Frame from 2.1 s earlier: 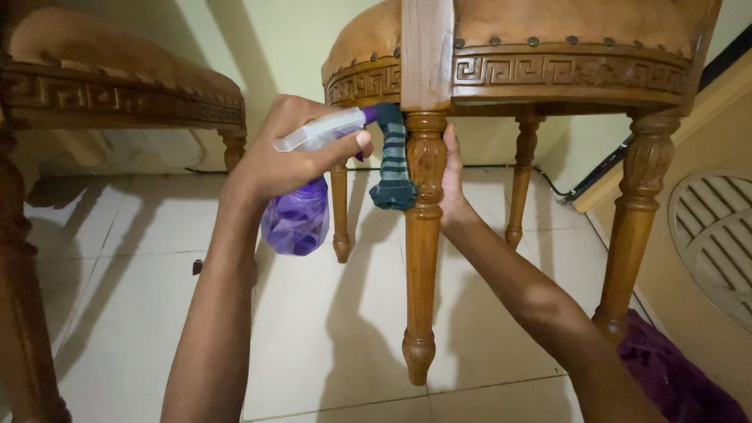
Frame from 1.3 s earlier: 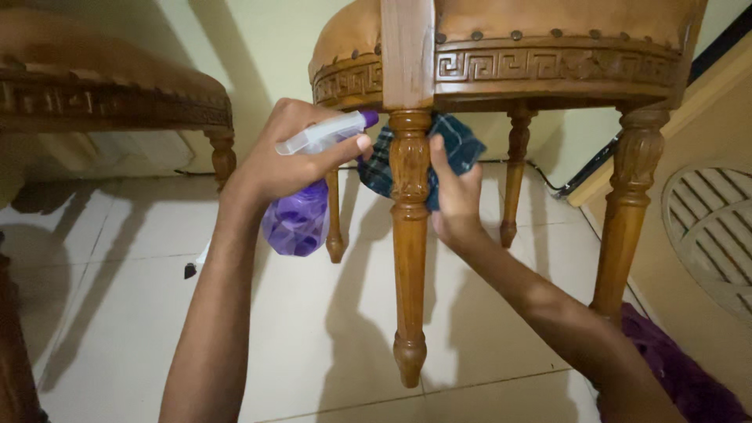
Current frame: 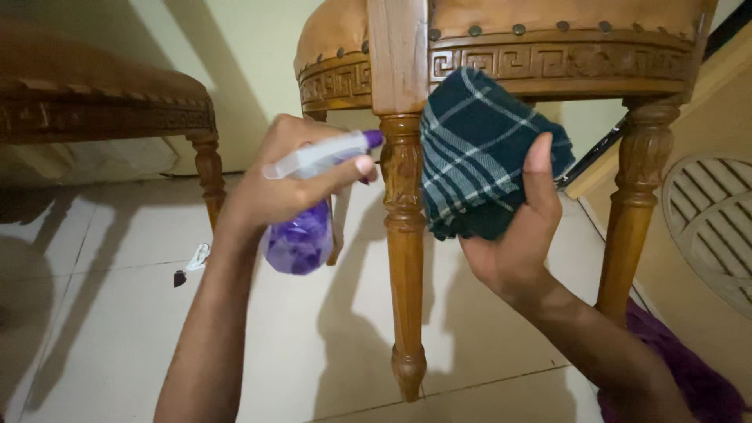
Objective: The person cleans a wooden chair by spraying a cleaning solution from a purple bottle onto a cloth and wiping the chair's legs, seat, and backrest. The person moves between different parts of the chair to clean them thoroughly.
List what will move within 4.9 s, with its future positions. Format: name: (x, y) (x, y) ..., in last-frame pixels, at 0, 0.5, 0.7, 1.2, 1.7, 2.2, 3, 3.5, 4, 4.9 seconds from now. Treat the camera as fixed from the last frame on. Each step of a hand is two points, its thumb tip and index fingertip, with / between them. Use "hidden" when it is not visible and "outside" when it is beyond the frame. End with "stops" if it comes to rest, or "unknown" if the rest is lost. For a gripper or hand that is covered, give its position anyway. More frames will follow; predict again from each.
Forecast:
purple spray bottle: (303, 215) (308, 236) (306, 233) (294, 208) (298, 212) (291, 215) (291, 219) (291, 214) (292, 217) (284, 219)
dark green plaid cloth: (484, 153) (464, 152) (470, 149) (415, 226) (418, 253) (405, 161) (429, 380) (439, 254) (391, 369) (456, 223)
left hand: (369, 166)/(367, 170) (394, 181)/(383, 193) (382, 176)/(366, 187) (351, 145)/(344, 158) (355, 147)/(348, 159) (350, 149)/(347, 158) (351, 155)/(343, 164) (352, 152)/(345, 159) (351, 155)/(342, 164) (341, 145)/(338, 160)
right hand: (547, 142)/(487, 124) (527, 136)/(465, 114) (537, 136)/(482, 114) (399, 267)/(388, 244) (437, 332)/(405, 292) (395, 219)/(390, 197) (451, 405)/(424, 411) (448, 275)/(435, 228) (413, 324)/(391, 341) (477, 193)/(446, 194)

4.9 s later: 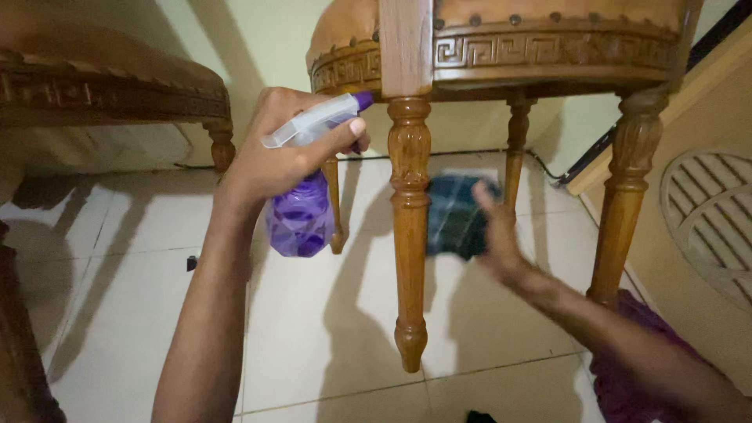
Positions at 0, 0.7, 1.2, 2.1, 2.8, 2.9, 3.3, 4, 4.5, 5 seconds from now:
purple spray bottle: (302, 194) (265, 180) (301, 167) (404, 24) (341, 64) (343, 59) (335, 94) (340, 93) (345, 87) (338, 76)
dark green plaid cloth: (458, 215) outside (408, 21) outside outside outside outside (565, 13) outside outside
left hand: (362, 125)/(356, 141) (358, 80)/(337, 112) (358, 43)/(364, 81) outside outside/(387, 8) outside/(385, 9) (394, 36)/(386, 49) (407, 35)/(392, 54) (412, 23)/(398, 39) (401, 11)/(393, 30)
right hand: (480, 186)/(449, 187) outside outside outside (478, 21)/outside (441, 54)/outside (555, 28)/outside (517, 44)/(530, 34) (519, 21)/outside (513, 27)/(521, 2)

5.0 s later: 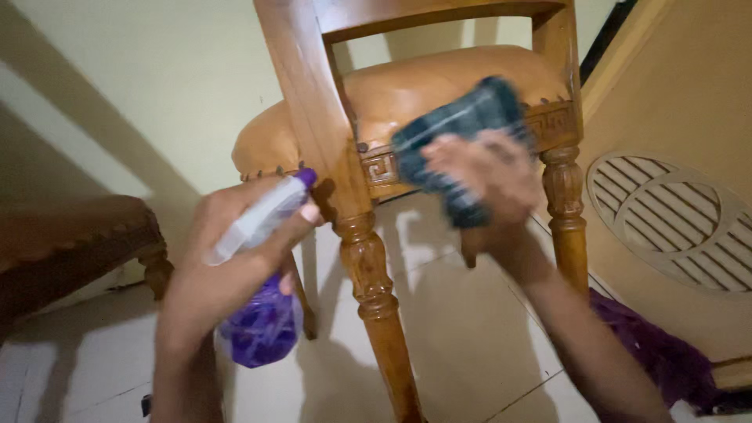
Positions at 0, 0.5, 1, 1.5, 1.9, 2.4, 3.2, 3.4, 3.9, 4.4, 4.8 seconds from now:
purple spray bottle: (260, 301) (273, 299) (274, 309) (268, 300) (287, 308) (285, 316) (321, 342) (321, 341) (310, 345) (294, 323) (277, 332)
dark green plaid cloth: (463, 146) (424, 158) (545, 127) (401, 182) (535, 130) (393, 173) (492, 131) (459, 146) (519, 116) (391, 184) (413, 175)
left hand: (315, 214)/(313, 225) (338, 213)/(320, 231) (346, 225)/(330, 244) (328, 220)/(322, 229) (353, 225)/(343, 239) (353, 234)/(343, 247) (361, 258)/(369, 261) (360, 255)/(368, 267) (358, 258)/(364, 260) (353, 240)/(346, 252) (341, 239)/(332, 258)
right hand: (437, 185)/(438, 161) (382, 194)/(376, 164) (541, 178)/(531, 118) (373, 229)/(366, 203) (517, 161)/(513, 127) (366, 224)/(359, 202) (473, 152)/(475, 124) (446, 175)/(439, 144) (496, 139)/(507, 110) (424, 161)/(390, 143) (461, 151)/(422, 126)

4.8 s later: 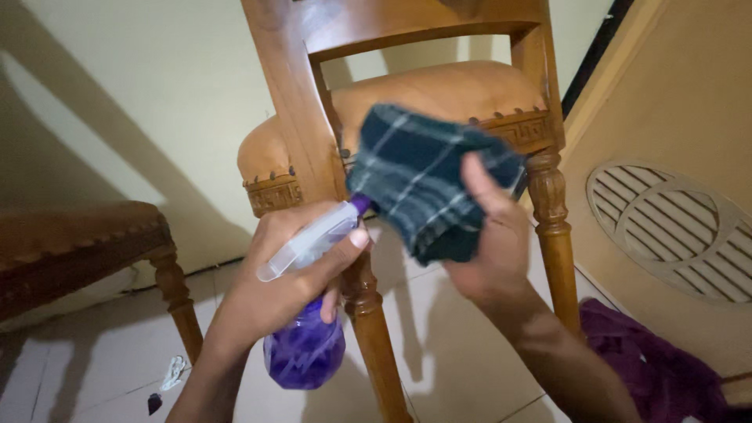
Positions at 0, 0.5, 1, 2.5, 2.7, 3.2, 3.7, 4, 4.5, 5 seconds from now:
purple spray bottle: (305, 322) (275, 278) (270, 278) (267, 274) (269, 278) (270, 278) (270, 274) (270, 272) (266, 284) (265, 281)
dark green plaid cloth: (432, 180) (424, 168) (432, 220) (402, 220) (374, 114) (401, 200) (406, 202) (387, 164) (393, 213) (405, 244)
left hand: (367, 236)/(356, 255) (312, 196)/(313, 193) (298, 192)/(307, 189) (300, 196)/(307, 187) (302, 198)/(307, 190) (306, 201)/(304, 214) (303, 195)/(302, 205) (306, 196)/(306, 205) (307, 201)/(310, 210) (301, 198)/(307, 205)
right hand: (478, 157)/(441, 135) (392, 201)/(378, 155) (427, 271)/(384, 227) (386, 289)/(349, 216) (379, 172)/(322, 110) (376, 249)/(344, 198) (387, 255)/(351, 198) (373, 227)/(338, 160) (385, 270)/(341, 202) (394, 303)/(343, 241)

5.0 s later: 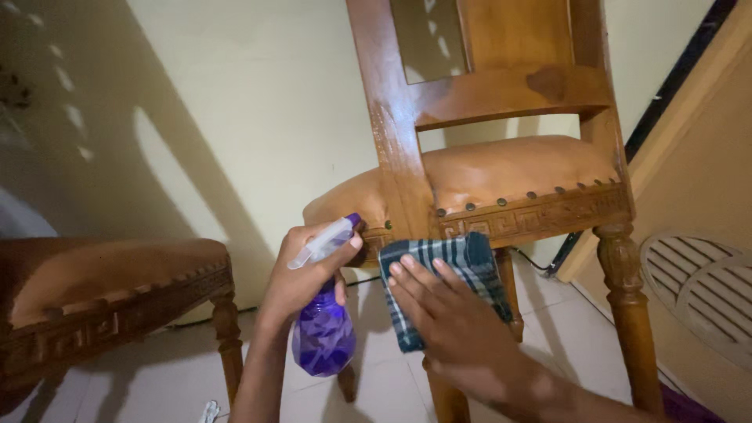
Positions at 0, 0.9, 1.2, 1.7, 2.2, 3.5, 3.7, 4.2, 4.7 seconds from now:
purple spray bottle: (323, 313) (324, 313) (323, 310) (321, 311) (315, 308) (364, 341) (359, 362) (346, 281) (324, 275)
dark green plaid cloth: (444, 286) (430, 229) (409, 198) (436, 322) (461, 289) (468, 245) (455, 246) (482, 156) (389, 227)
left hand: (359, 242)/(360, 249) (361, 243)/(363, 244) (357, 244)/(364, 241) (355, 243)/(353, 250) (362, 243)/(356, 255) (426, 276)/(414, 291) (438, 292)/(413, 310) (345, 204)/(359, 211) (276, 199)/(295, 199)
right hand: (433, 340)/(391, 280) (426, 274)/(386, 221) (401, 244)/(364, 194) (454, 383)/(393, 341) (493, 260)/(464, 254) (509, 213)/(467, 206) (495, 212)/(455, 204) (525, 140)/(488, 123) (421, 233)/(413, 215)

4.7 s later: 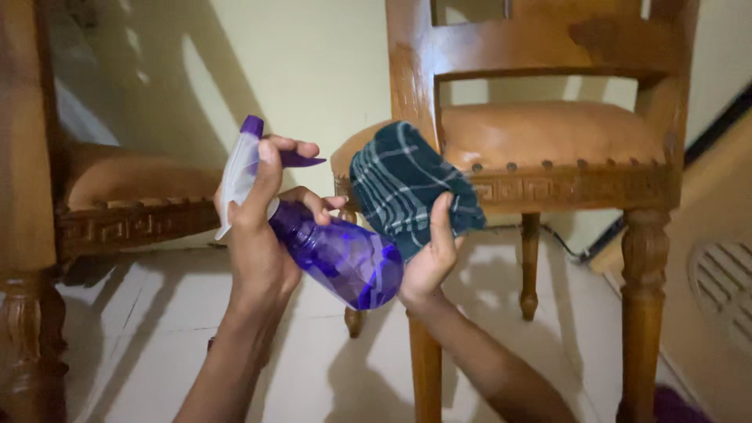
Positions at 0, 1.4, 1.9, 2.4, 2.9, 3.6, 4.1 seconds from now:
purple spray bottle: (320, 241) (280, 294) (277, 294) (290, 286) (289, 281) (283, 285) (283, 287)
dark green plaid cloth: (411, 188) (420, 215) (455, 227) (449, 235) (435, 240) (443, 265) (439, 257)
left hand: (263, 146)/(293, 147) (318, 266)/(328, 258) (317, 269)/(326, 260) (323, 250)/(336, 237) (327, 245)/(339, 233) (330, 256)/(335, 247) (328, 252)/(335, 241)
right hand: (447, 199)/(441, 177) (409, 262)/(375, 220) (473, 298)/(405, 240) (463, 312)/(399, 244) (442, 294)/(395, 251) (455, 334)/(397, 275) (437, 327)/(385, 261)

